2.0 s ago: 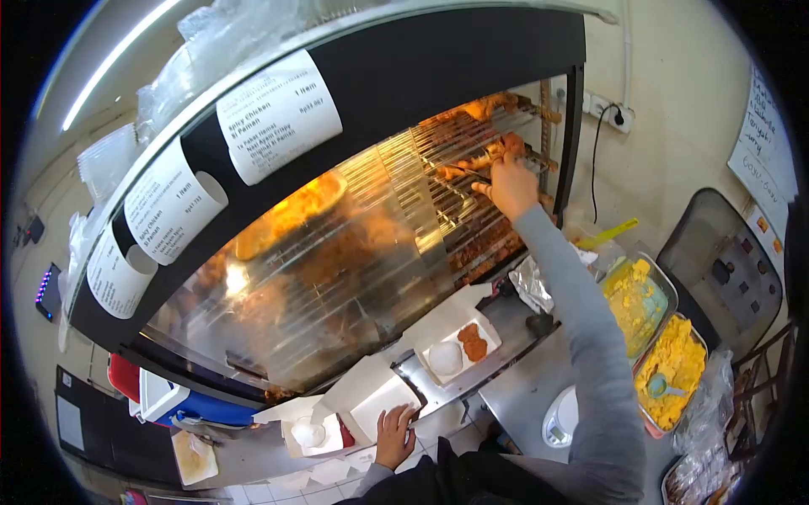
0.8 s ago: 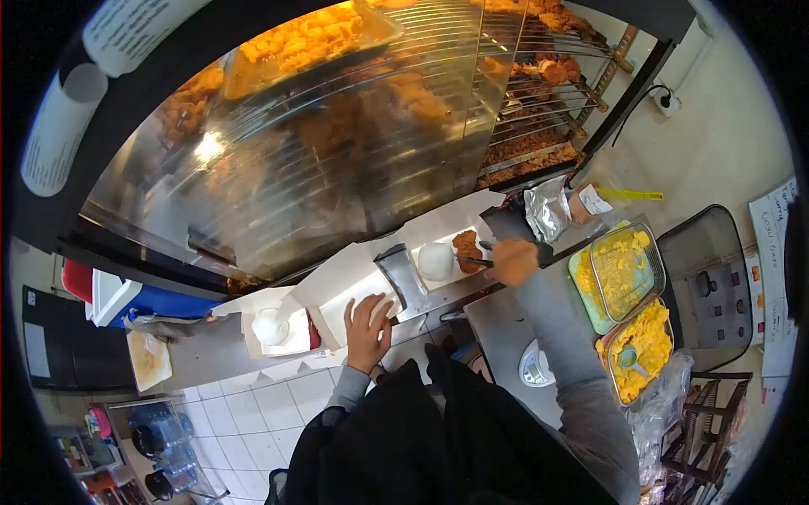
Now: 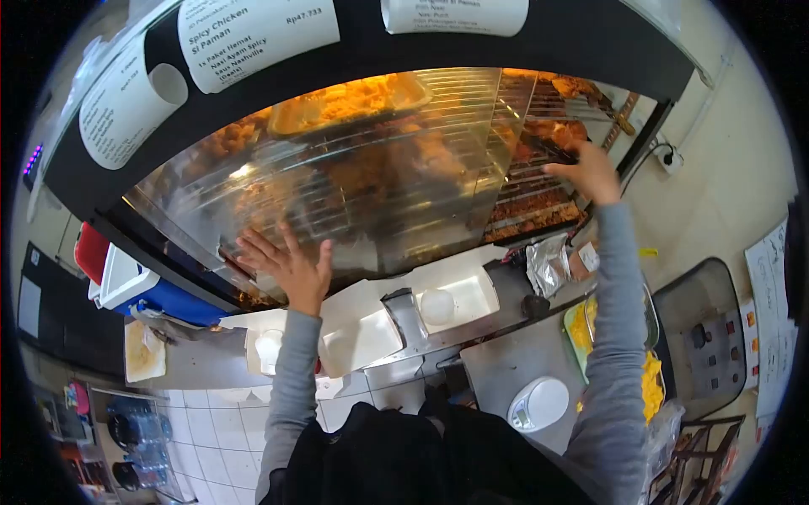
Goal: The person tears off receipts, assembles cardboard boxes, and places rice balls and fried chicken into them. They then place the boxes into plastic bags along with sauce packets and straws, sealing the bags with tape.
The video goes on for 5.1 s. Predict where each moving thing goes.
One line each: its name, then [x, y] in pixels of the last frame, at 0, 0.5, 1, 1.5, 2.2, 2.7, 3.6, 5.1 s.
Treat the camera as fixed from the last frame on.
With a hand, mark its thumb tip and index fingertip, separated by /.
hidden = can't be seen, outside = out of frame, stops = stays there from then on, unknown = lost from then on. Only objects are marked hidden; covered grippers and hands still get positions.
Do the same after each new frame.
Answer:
metal tongs with black grips: [560, 154] [593, 177] [525, 149] [541, 193] [522, 149] [538, 169] [368, 350] hidden
fried chicken drumstick: [531, 136] [525, 132] [519, 126] [519, 126] [519, 126] [511, 137] [361, 331] [361, 331]
round fried chicken piece: hidden hidden hidden [497, 166] [468, 299] stops
sliding glass warmer door: [284, 208] [370, 189] [287, 206] [280, 202] [281, 197] [271, 212] [278, 206] [278, 206]
left hand: [325, 239]/[282, 219] [416, 220]/[378, 194] [286, 251]/[237, 235] [272, 257]/[227, 240] [271, 256]/[228, 241] [266, 258]/[228, 242] [219, 296]/[180, 291] [338, 419]/[341, 413]
right hand: [548, 168]/[573, 153] [580, 191]/[593, 171] [513, 188]/[510, 145] [546, 222]/[540, 214] [532, 161]/[552, 146] [541, 193]/[562, 173] [375, 370]/[395, 341] [527, 132]/[545, 127]

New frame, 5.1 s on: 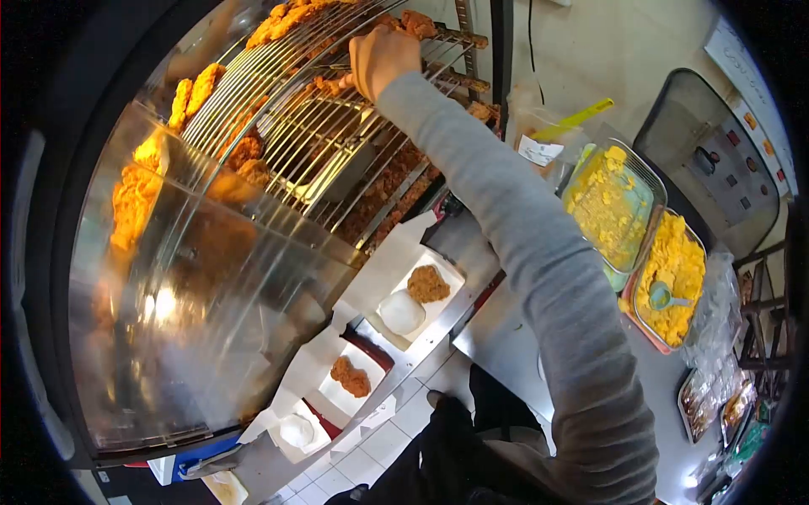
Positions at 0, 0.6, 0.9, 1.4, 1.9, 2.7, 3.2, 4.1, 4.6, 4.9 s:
metal tongs with black grips: hidden [359, 65] [362, 111] [344, 96] [402, 203] outside [93, 472] hidden hidden hidden
red and white cardboard meal box: [415, 298] [415, 298] [415, 298] [415, 298] [415, 298] [415, 298] [415, 298] [411, 304] [433, 312] [552, 362]
red and white cardboard meal box: [298, 432] [298, 432] [298, 432] [298, 432] [304, 426] [313, 425] [316, 418] [304, 439] stops
round fried chicken piece: [427, 284] [427, 284] [427, 284] [427, 284] [427, 284] [427, 284] [427, 284] [427, 284] [450, 287] [556, 338]
reddish fried chicken piece: hidden hidden [365, 44] [361, 56] [339, 172] [319, 428] stops
white printed order receipt: hidden hidden hidden hidden hidden hidden hidden hidden [702, 460] [663, 420]
left hand: [394, 450]/[394, 442] [398, 443]/[395, 436] [395, 444]/[394, 439] [356, 481]/[351, 479] [292, 448]/[284, 446] [292, 450]/[294, 444] [291, 448]/[299, 445] [398, 318]/[391, 319] [376, 330]/[379, 321] [480, 369]/[478, 348]
right hand: [345, 75]/[365, 52] [353, 77]/[374, 60] [369, 136]/[397, 75] [352, 110]/[359, 82] [403, 249]/[421, 225] outside unknown

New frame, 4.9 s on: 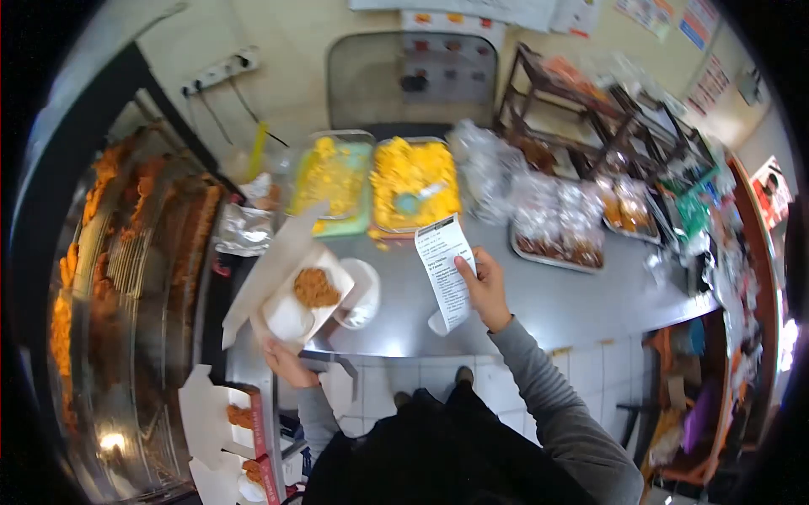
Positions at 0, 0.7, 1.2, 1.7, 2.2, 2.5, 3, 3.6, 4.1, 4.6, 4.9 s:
red and white cardboard meal box: [303, 300] [489, 283] [489, 283] [492, 283] [501, 280] [502, 283] [508, 291] [498, 297] [559, 306] [569, 290] [577, 284]
round fried chicken piece: [316, 288] [508, 275] [508, 275] [512, 273] [520, 283] [520, 283] hidden hidden hidden hidden hidden
white printed order receipt: [446, 270] [511, 332] [504, 328] [507, 342] stops
left hand: [266, 337]/[269, 329] [514, 351]/[511, 335] [512, 364]/[522, 351] [450, 262]/[435, 242] [477, 244]/[480, 234] [460, 256]/[473, 237] [485, 305]/[475, 277] [480, 328]/[492, 289] [513, 317]/[533, 296] [549, 314]/[554, 303] [560, 320]/[561, 297]
right hand: [457, 257]/[457, 260] [526, 330]/[535, 317] [528, 322]/[522, 315] [521, 229]/[515, 219] [528, 242]/[519, 230] [532, 250]/[525, 228] [541, 294]/[542, 260] [510, 324]/[505, 296] [546, 331]/[540, 318] [697, 291]/[719, 301] [697, 288]/[703, 291]

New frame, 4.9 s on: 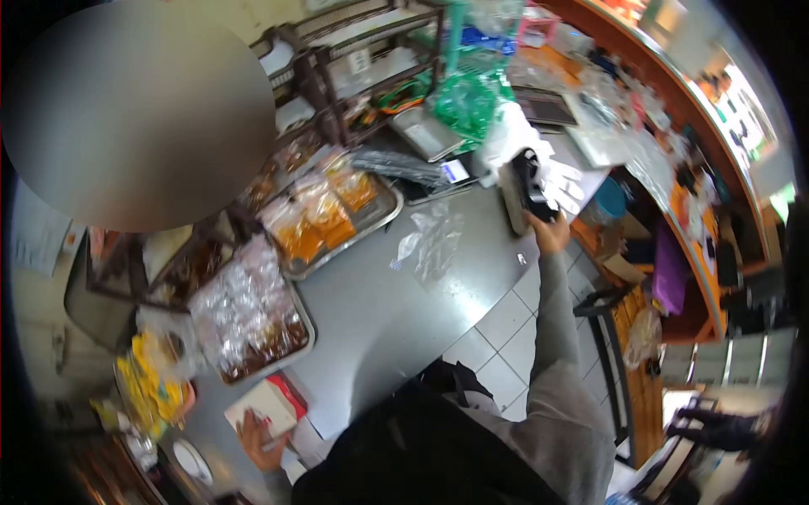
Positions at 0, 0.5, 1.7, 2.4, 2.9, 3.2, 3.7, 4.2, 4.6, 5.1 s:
red and white cardboard meal box: [265, 408] [262, 421] [260, 415] [259, 416] [324, 396] stops
white printed order receipt: [306, 432] [306, 432] [306, 432] [327, 412] [290, 406] [285, 408] [309, 341] [323, 382] [332, 379] [341, 373]
black tape dispenser: [528, 189] [357, 318] [330, 319] [330, 319] [330, 319] [330, 317] [331, 317] [337, 306] stops
left hand: [286, 436]/[266, 422] [374, 382]/[349, 362] [275, 441]/[235, 417] [314, 455]/[291, 444] [282, 436]/[247, 433] [283, 436]/[256, 428] [330, 390]/[327, 337] [323, 405]/[322, 356] [311, 410]/[325, 390] [342, 421]/[328, 389]
right hand: [525, 216]/[547, 206] [376, 359]/[392, 322] [282, 441]/[274, 433] [276, 439]/[227, 421] [333, 428]/[287, 410] [347, 326]/[346, 317] [347, 328]/[350, 339] [383, 336]/[383, 334] [378, 379]/[371, 372] [352, 384]/[363, 373]

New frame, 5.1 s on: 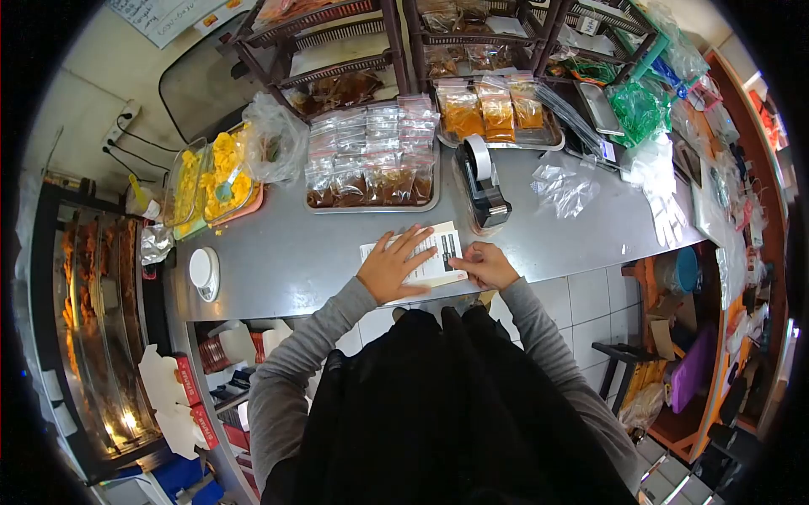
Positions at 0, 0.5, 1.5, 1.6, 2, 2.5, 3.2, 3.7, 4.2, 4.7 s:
red and white cardboard meal box: [412, 260] [393, 250] [390, 256] [389, 258] [378, 256] [381, 259] [398, 264] [476, 311] [575, 318] [634, 204]
white printed order receipt: [423, 256] [401, 247] [428, 263] [417, 261] [408, 276] [372, 272] [390, 261] [452, 319] [591, 246] [654, 205]
left hand: [426, 288]/[435, 249] [427, 277]/[406, 234] [380, 247]/[374, 259] [377, 254]/[371, 258] [393, 272]/[392, 233] [351, 292]/[353, 272] [379, 314]/[372, 264] [422, 352]/[433, 323] [543, 330]/[562, 312] [654, 226]/[652, 204]
right hand: [454, 259]/[464, 258] [510, 213]/[520, 213] [423, 305]/[452, 246] [405, 300]/[447, 250] [393, 307]/[446, 289] [367, 302]/[421, 279] [406, 312]/[436, 282] [455, 366]/[466, 356] [605, 351]/[614, 351] [709, 248]/[710, 241]

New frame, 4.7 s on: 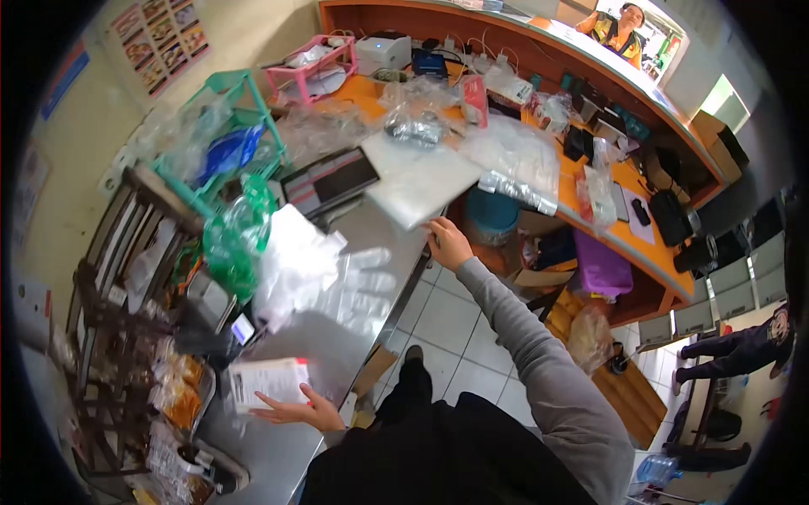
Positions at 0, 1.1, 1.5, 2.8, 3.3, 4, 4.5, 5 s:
red and white cardboard meal box: [269, 384] [306, 306] stops
clear plastic bag: [516, 158] [507, 145] [517, 134] [512, 127] [510, 109] [497, 118] [457, 145] [449, 186]
red meal box in plastic bag: [474, 101] [474, 101] [474, 101] [474, 101] [474, 101] [474, 101] [476, 98] [494, 103]
left hand: [299, 382]/[264, 386] [535, 159]/[536, 145] [538, 123]/[533, 121] [530, 126]/[526, 130] [510, 115]/[506, 113] [480, 119]/[473, 115] [444, 123]/[420, 120] [423, 164]/[408, 164]
right hand: [435, 238]/[429, 229] [525, 125]/[526, 125] [532, 102]/[532, 101] [537, 122]/[538, 118] [536, 112]/[534, 109] [547, 107]/[542, 101] [484, 114]/[471, 93] [508, 112]/[510, 96]

